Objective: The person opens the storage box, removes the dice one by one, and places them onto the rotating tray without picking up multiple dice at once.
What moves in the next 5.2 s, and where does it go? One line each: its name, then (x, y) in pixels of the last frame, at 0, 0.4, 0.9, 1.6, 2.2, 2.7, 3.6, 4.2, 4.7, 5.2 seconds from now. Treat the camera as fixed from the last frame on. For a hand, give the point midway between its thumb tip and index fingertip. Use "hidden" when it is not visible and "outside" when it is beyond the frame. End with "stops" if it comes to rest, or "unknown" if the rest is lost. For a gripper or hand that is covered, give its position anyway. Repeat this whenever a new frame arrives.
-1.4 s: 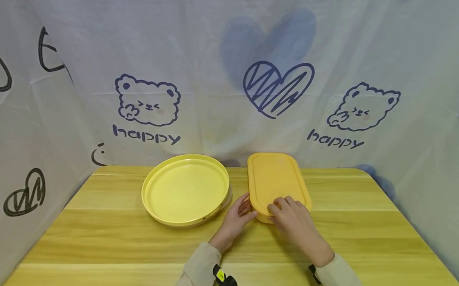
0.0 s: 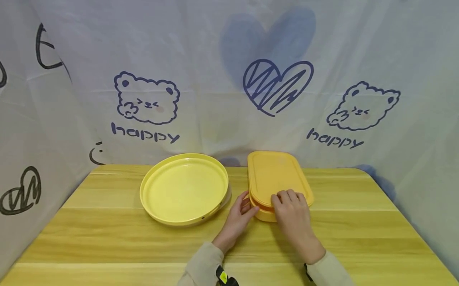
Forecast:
orange plastic box lid: (279, 178) (279, 177) (281, 174) (297, 168) (324, 166) (335, 177) (334, 196) (331, 200) stops
left hand: (251, 195) (251, 195) (251, 196) (252, 197) (252, 197) (252, 197) (252, 197) (254, 199) (227, 200) (176, 208)
right hand: (272, 195) (272, 193) (276, 191) (308, 182) (335, 176) (348, 187) (350, 221) (352, 224) (349, 218) (347, 216)

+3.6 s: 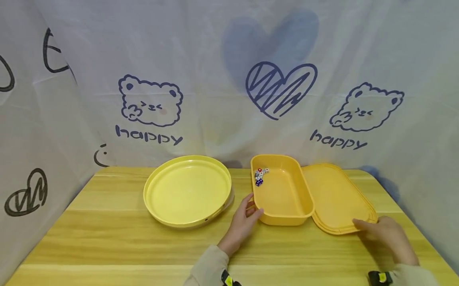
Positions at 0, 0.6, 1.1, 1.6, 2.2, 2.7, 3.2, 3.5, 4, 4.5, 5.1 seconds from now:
left hand: (255, 198) (257, 200) (230, 201) (180, 209) (191, 220) stops
right hand: (353, 222) (354, 225) (352, 219) (350, 217) (348, 211) (337, 198) (307, 176) (293, 158) (267, 151) (260, 167) (258, 176)

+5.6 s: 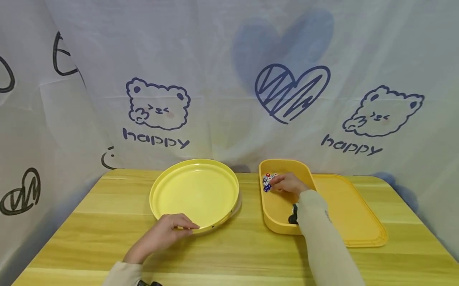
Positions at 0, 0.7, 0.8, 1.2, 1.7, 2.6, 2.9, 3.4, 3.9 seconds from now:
small blue die: (269, 187) (269, 187) (269, 187) (272, 184) (274, 171) (242, 179) (230, 191) (221, 202) (219, 207)
right hand: (267, 185) (267, 185) (267, 185) (268, 183) (271, 169) (240, 179) (228, 190) (220, 201) (217, 206)

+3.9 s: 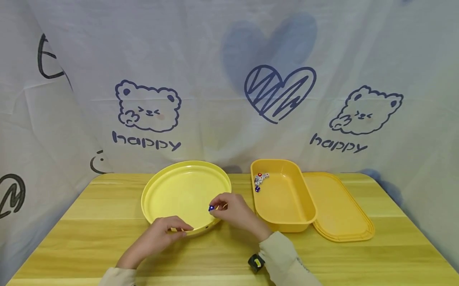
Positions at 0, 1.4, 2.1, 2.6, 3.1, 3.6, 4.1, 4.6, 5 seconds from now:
small blue die: (212, 207) (196, 210) stops
right hand: (210, 207) (212, 202) (210, 203) (224, 171) (250, 159) (254, 163) (255, 171) (255, 181) (254, 187)

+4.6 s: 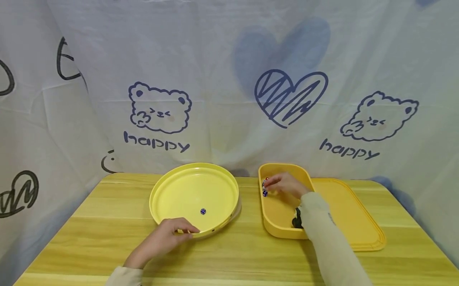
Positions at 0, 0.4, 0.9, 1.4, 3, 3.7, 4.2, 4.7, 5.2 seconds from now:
larger blue die: (265, 193) (265, 194) (265, 195) (265, 192) (266, 169) (251, 176) (234, 199) (224, 201) (224, 204)
right hand: (263, 185) (261, 191) (262, 194) (262, 191) (262, 169) (247, 177) (231, 197) (222, 199) (222, 203)

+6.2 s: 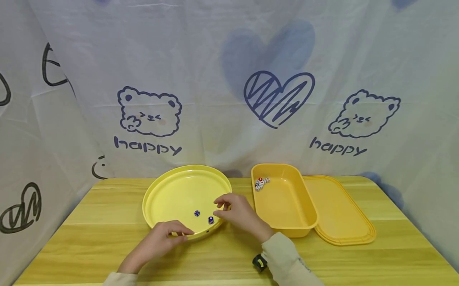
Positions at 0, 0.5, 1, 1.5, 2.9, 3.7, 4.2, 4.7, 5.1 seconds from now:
right hand: (214, 205) (214, 206) (213, 206) (218, 198) (258, 167) (265, 175) (263, 181) (263, 179) (262, 173)

